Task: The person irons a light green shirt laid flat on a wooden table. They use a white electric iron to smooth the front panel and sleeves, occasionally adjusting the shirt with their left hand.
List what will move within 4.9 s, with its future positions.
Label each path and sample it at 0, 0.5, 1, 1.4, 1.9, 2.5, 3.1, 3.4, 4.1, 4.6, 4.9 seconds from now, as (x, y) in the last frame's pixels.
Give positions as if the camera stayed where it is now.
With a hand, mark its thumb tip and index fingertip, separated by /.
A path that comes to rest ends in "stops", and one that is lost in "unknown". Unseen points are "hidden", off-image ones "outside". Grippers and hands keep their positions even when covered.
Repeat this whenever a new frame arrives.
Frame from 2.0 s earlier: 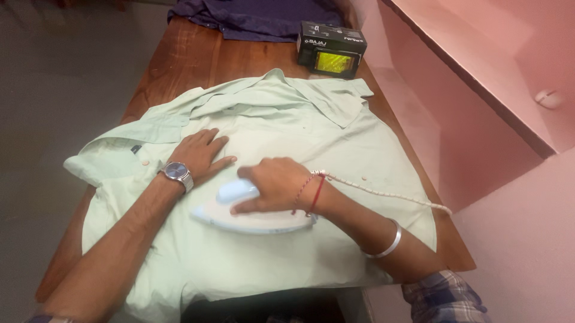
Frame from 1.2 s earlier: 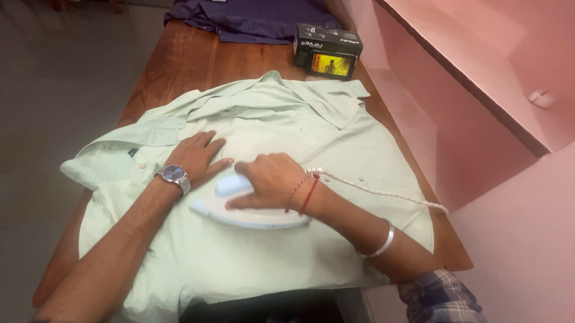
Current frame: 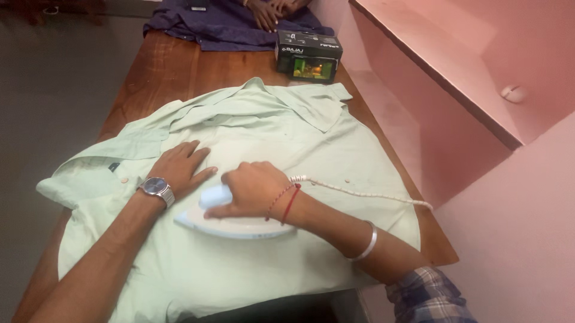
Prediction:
white and blue electric iron: (237, 217) (242, 259) (236, 220) (234, 249) (233, 240) (236, 213) (235, 237) (237, 211) (233, 218) (237, 254) (231, 217)
right hand: (209, 222)/(238, 198) (231, 274)/(250, 243) (206, 222)/(233, 194) (220, 264)/(241, 231) (213, 249)/(238, 217) (204, 214)/(241, 193) (213, 249)/(246, 221) (204, 209)/(242, 190) (201, 222)/(233, 193) (214, 265)/(243, 231) (197, 221)/(226, 190)

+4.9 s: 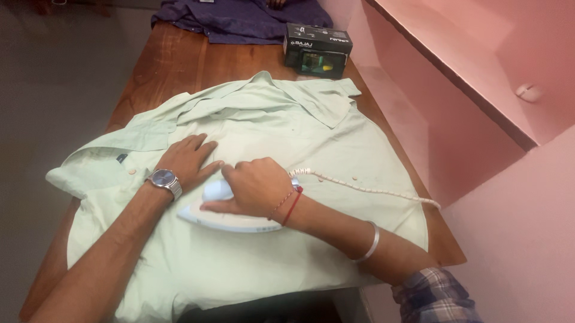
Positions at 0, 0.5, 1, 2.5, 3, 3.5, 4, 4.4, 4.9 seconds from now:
white and blue electric iron: (239, 210) (244, 256) (242, 204) (246, 222) (248, 224) (248, 212) (250, 220) (266, 236) (288, 220)
right hand: (206, 213)/(234, 183) (222, 265)/(249, 229) (207, 202)/(237, 177) (220, 221)/(235, 194) (229, 226)/(232, 190) (222, 214)/(236, 183) (223, 226)/(257, 202) (238, 240)/(273, 214) (260, 225)/(288, 202)

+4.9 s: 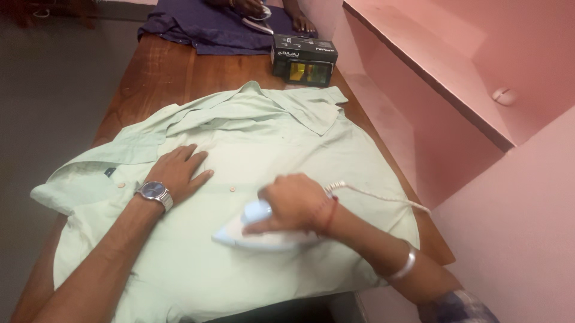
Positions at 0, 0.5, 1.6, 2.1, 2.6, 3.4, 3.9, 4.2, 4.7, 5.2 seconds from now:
white and blue electric iron: (277, 228) (312, 227) (372, 199) (387, 223) (263, 252) (269, 244) stops
left hand: (209, 173)/(203, 154) (207, 171)/(203, 154) (204, 171)/(203, 154) (203, 171)/(202, 158) (205, 171)/(204, 160) (218, 187)/(193, 188) (215, 183)/(187, 190) (214, 181)/(187, 190) (209, 175)/(186, 186) (209, 175)/(187, 185)
right hand: (248, 234)/(276, 210) (282, 225)/(313, 209) (350, 198)/(368, 185) (371, 223)/(385, 206) (241, 252)/(274, 232) (362, 190)/(364, 182) (366, 170)/(368, 167) (362, 167)/(369, 167) (377, 177)/(394, 181) (390, 232)/(405, 237)

